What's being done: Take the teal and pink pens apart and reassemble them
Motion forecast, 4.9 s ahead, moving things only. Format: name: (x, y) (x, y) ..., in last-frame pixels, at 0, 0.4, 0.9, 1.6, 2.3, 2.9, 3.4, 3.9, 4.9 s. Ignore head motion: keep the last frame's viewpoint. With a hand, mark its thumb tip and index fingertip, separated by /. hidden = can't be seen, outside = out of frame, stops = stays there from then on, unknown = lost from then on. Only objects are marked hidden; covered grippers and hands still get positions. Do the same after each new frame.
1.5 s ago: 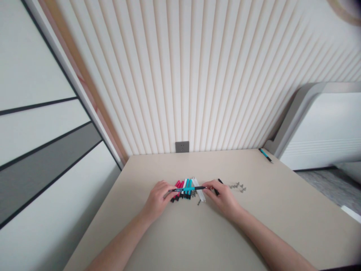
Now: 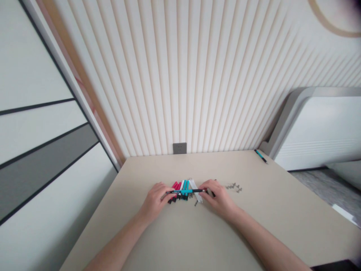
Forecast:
right hand: (201, 193)/(199, 191) (207, 186)/(203, 185) (227, 187)/(228, 185) (207, 187)/(205, 187) (207, 186)/(205, 186) (204, 190)/(203, 189) (207, 186)/(205, 195) (204, 190)/(204, 195) (205, 190)/(204, 196)

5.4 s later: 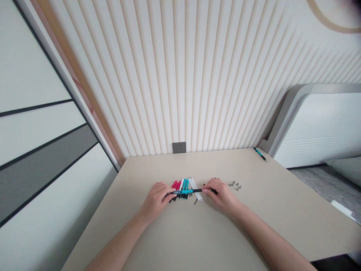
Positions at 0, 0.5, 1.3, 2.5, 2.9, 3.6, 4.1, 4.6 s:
teal pen with black grip: (186, 192) (186, 192) (191, 187) (190, 184) (190, 184) (190, 183) (187, 186) (244, 150)
left hand: (175, 195)/(175, 194) (176, 196)/(176, 192) (171, 192)/(176, 186) (172, 191)/(176, 183) (172, 191)/(175, 182) (172, 190)/(175, 182) (172, 187)/(173, 185) (170, 190)/(175, 187)
right hand: (204, 191)/(202, 193) (202, 193)/(199, 192) (206, 188)/(201, 187) (205, 186)/(200, 184) (204, 186)/(198, 184) (204, 185)/(199, 183) (202, 190)/(196, 187) (248, 158)/(247, 157)

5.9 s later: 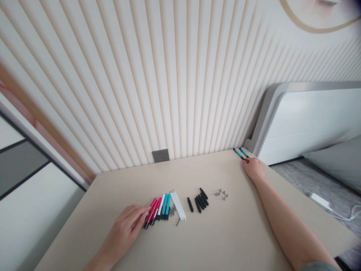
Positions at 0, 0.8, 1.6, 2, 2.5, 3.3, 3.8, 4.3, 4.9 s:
teal pen barrel: (168, 205) (168, 205) (168, 205) (168, 205) (168, 205) (166, 218) (166, 214) (164, 214) (157, 206)
left hand: (146, 216)/(151, 209) (145, 217)/(151, 212) (146, 215)/(152, 211) (150, 223)/(156, 211) (153, 231)/(157, 207) (158, 233)/(164, 225) (152, 227)/(157, 218) (153, 225)/(155, 218) (146, 214)/(150, 210)

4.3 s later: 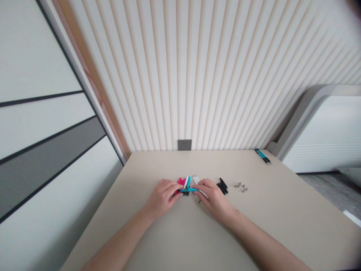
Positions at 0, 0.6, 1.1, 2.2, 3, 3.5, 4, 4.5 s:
teal pen barrel: (188, 190) (182, 182) (181, 183) (166, 170) (167, 173) (168, 173) (175, 177) (185, 187)
small white plastic pen part: hidden hidden hidden hidden (161, 184) (163, 182) (193, 180) (200, 186)
left hand: (182, 194)/(183, 189) (176, 185)/(178, 183) (176, 185)/(178, 183) (160, 173)/(162, 172) (162, 177)/(163, 176) (162, 176)/(164, 176) (169, 180)/(171, 179) (178, 188)/(181, 187)
right hand: (197, 193)/(190, 189) (202, 198)/(198, 199) (197, 198)/(196, 200) (177, 192)/(178, 193) (166, 184)/(166, 184) (166, 183)/(165, 184) (193, 181)/(194, 183) (201, 186)/(202, 187)

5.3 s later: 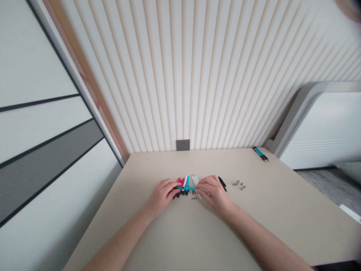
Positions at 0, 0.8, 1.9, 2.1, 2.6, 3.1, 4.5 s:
teal pen barrel: (186, 188) (181, 184) (177, 182) (177, 183) (177, 183) (177, 182) (179, 187)
white ink refill: hidden (198, 183) (198, 183) (198, 183) (199, 179) (196, 175) (195, 175)
left hand: (179, 190)/(182, 186) (175, 186)/(178, 184) (172, 186)/(175, 184) (173, 186)/(175, 184) (172, 187)/(175, 185) (173, 186)/(175, 184) (174, 191)/(176, 188)
right hand: (197, 190)/(194, 189) (198, 192)/(199, 196) (204, 183)/(204, 187) (204, 183)/(203, 187) (203, 181)/(203, 185) (202, 179)/(202, 183) (204, 179)/(199, 175)

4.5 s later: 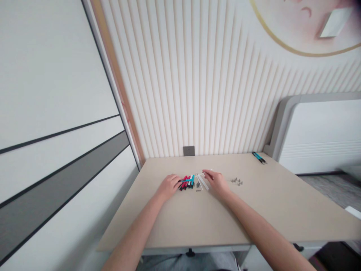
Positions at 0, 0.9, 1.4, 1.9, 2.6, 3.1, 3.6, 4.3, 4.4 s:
right hand: (206, 175)/(202, 172) (200, 181)/(198, 181) (202, 179)/(199, 177) (201, 182)/(201, 184) (198, 184)/(196, 177) (199, 192)/(199, 192) (202, 179)/(200, 179) stops

